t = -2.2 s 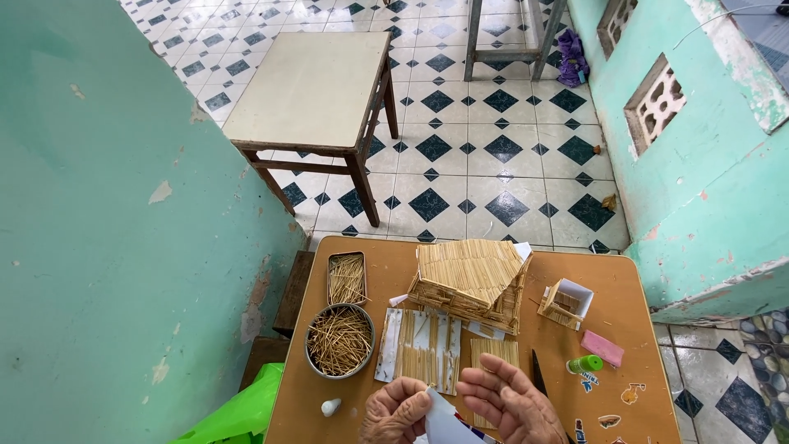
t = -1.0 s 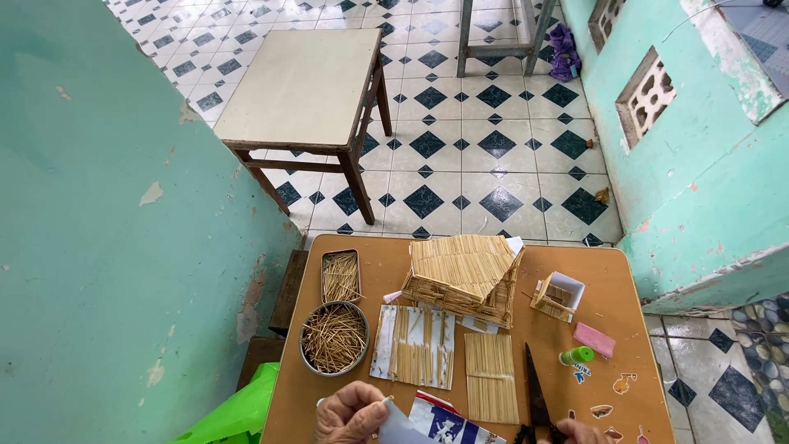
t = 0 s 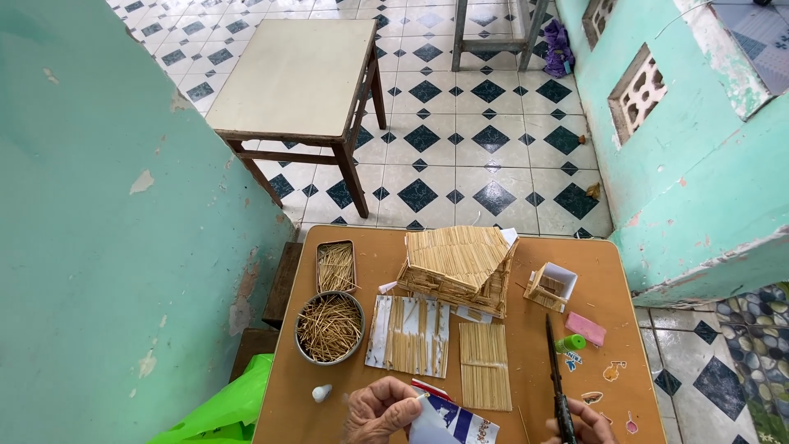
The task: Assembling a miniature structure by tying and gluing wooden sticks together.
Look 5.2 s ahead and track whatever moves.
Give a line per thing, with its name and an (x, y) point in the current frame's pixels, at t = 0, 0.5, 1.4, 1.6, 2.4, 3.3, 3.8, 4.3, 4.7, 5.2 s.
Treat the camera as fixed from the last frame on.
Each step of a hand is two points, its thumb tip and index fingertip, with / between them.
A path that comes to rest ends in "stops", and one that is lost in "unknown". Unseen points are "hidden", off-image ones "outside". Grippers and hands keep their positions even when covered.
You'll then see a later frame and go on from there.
black scissors: (560, 395) (483, 415) (518, 391) (499, 379) (480, 385) (481, 404) (490, 400) (494, 401) (495, 403) (495, 408)
small white paper piece: (428, 423) (443, 428) (446, 420) (453, 424) (459, 421) (471, 433) (476, 433) (472, 426) stops
left hand: (420, 400)/(420, 402) (438, 402)/(435, 402) (435, 396)/(436, 395) (439, 403)/(441, 404) (448, 404)/(450, 410) (466, 421)/(476, 426) (471, 429)/(482, 423) (470, 418)/(475, 418) (474, 418)/(471, 421) (468, 426)/(477, 428)
right hand: (581, 420)/(565, 401) outside/(500, 407) (496, 429)/(517, 377) (474, 415)/(503, 362) (468, 410)/(493, 365) outside/(497, 383) outside/(505, 380) (482, 437)/(508, 382) (480, 430)/(506, 384) (481, 438)/(507, 388)

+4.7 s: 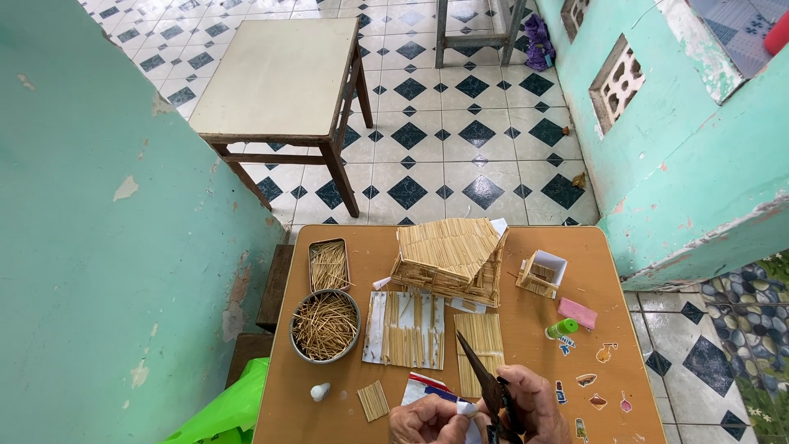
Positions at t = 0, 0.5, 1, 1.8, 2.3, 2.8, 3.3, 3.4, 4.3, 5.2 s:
black scissors: (492, 391) (493, 396) (495, 399) (494, 412) (500, 396) (498, 394) (503, 390) (503, 392) (493, 404) (473, 403)
small white paper piece: (470, 417) (468, 417) (467, 422) (471, 439) (468, 435) (471, 430) (467, 426) (465, 426) (459, 412) (453, 411)
left hand: (472, 407)/(470, 411) (467, 416)/(475, 417) (466, 422)/(468, 420) (473, 438)/(472, 432) (479, 433)/(469, 433) (475, 427)/(473, 430) (473, 425)/(464, 426) (461, 428)/(459, 419) (452, 384)/(444, 385) (446, 381)/(441, 380)
right hand: (478, 419)/(502, 372) (480, 426)/(503, 376) (475, 431)/(496, 378) (487, 427)/(499, 390) (477, 436)/(498, 384) (481, 427)/(497, 382) (477, 427)/(501, 381) (485, 433)/(505, 383) (495, 435)/(489, 404) (489, 417)/(485, 396)

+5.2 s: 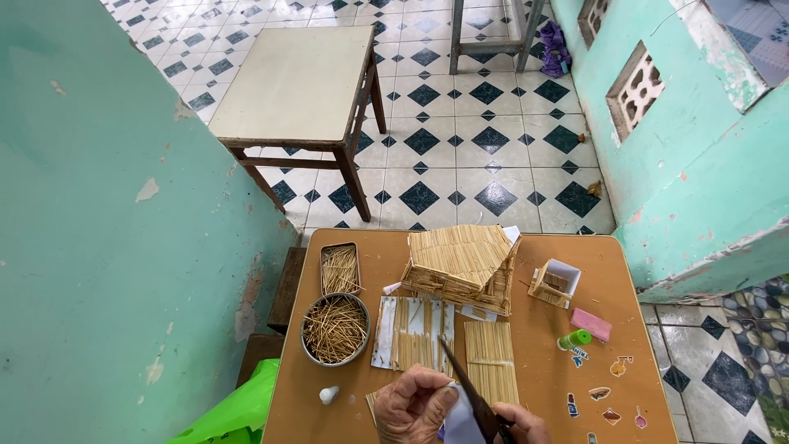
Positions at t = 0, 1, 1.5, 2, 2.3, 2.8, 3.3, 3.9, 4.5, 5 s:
black scissors: (482, 411) (542, 406) (496, 384) (504, 383) (506, 381) (518, 386) (526, 398) (518, 379) (527, 380) (563, 390)
small white paper piece: (461, 417) (466, 423) (462, 413) (469, 415) (471, 411) (471, 405) (475, 406) (475, 406) (481, 399) (471, 414)
left hand: (455, 386)/(450, 385) (456, 389)/(451, 395) (469, 405)/(462, 408) (478, 410)/(469, 410) (479, 406)/(471, 407) (473, 411)/(473, 403) (474, 411)/(475, 404) (469, 410)/(470, 405) (480, 400)/(481, 396) (460, 402)/(469, 396)
right hand: (499, 426)/(494, 404) (529, 417)/(537, 388) (471, 412)/(498, 362) (476, 409)/(496, 363) (480, 405)/(501, 360) (483, 405)/(511, 366) (486, 405)/(517, 370) (485, 402)/(509, 359) (497, 393)/(518, 358) (541, 423)/(560, 378)

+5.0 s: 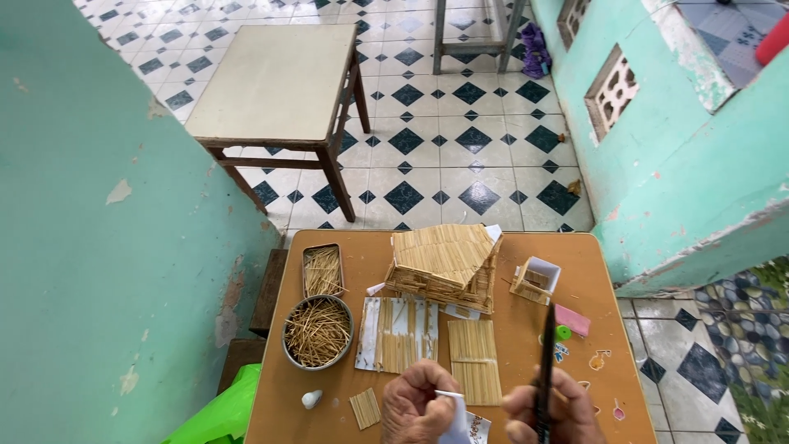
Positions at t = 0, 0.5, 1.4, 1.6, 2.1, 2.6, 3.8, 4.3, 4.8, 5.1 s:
black scissors: (544, 388) (558, 428) (549, 398) stops
small white paper piece: (454, 414) (443, 421) (460, 418) (462, 419) (472, 426) (466, 423) (463, 429) (467, 423) (460, 422) (459, 422)
left hand: (443, 403)/(452, 397) (431, 407)/(441, 401) (455, 410)/(459, 405) (459, 415)/(462, 407) (462, 418)/(463, 416) (466, 419)/(467, 421) (469, 438)/(469, 431) (466, 433)/(461, 435) (452, 420)/(454, 421) (442, 418)/(450, 422)
right hand: (522, 421)/(541, 376) (583, 432)/(572, 441) (545, 434)/(570, 396) (546, 434)/(566, 402) (488, 437)/(493, 427) (475, 415)/(475, 425) (472, 426)/(474, 434) (460, 433)/(469, 442) (468, 414)/(479, 434) (473, 416)/(481, 436)

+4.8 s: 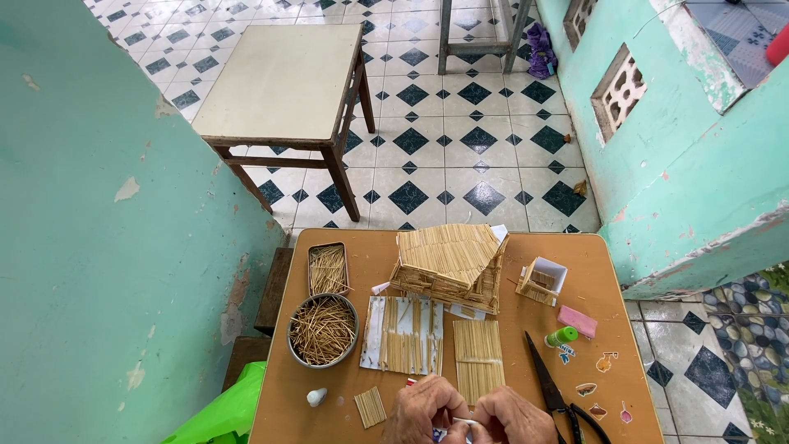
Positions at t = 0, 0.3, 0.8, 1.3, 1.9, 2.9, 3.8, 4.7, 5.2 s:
left hand: (456, 421)/(458, 422) (446, 419)/(454, 422) (479, 422)/(473, 416) (471, 412)/(461, 418) (467, 410)/(457, 417) (463, 398)/(462, 410) (452, 387)/(445, 391) (457, 400)/(442, 410) (459, 411)/(447, 420)
right hand: (473, 415)/(484, 435) (478, 417)/(485, 437) (488, 420)/(495, 434) (472, 415)/(477, 418) (474, 410)/(475, 411) (476, 405)/(475, 403) (465, 390)/(458, 384) (452, 395)/(459, 407) (455, 404)/(465, 414)

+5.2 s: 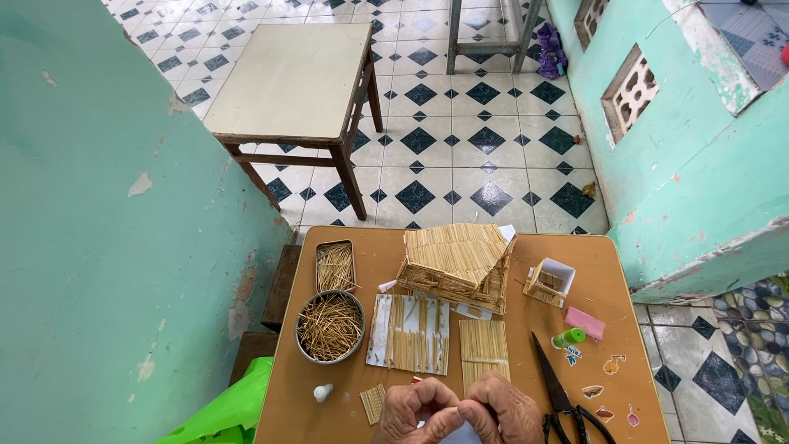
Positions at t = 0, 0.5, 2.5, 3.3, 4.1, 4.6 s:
left hand: (465, 409)/(453, 418) (469, 431)/(462, 431) (498, 442)/(487, 443) outside (472, 429)/(466, 429) (464, 436)/outside
right hand: (462, 402)/(472, 412) (468, 416)/(477, 426) (524, 400)/(547, 435) (494, 429)/outside (464, 429)/(474, 428) (446, 439)/(462, 438)

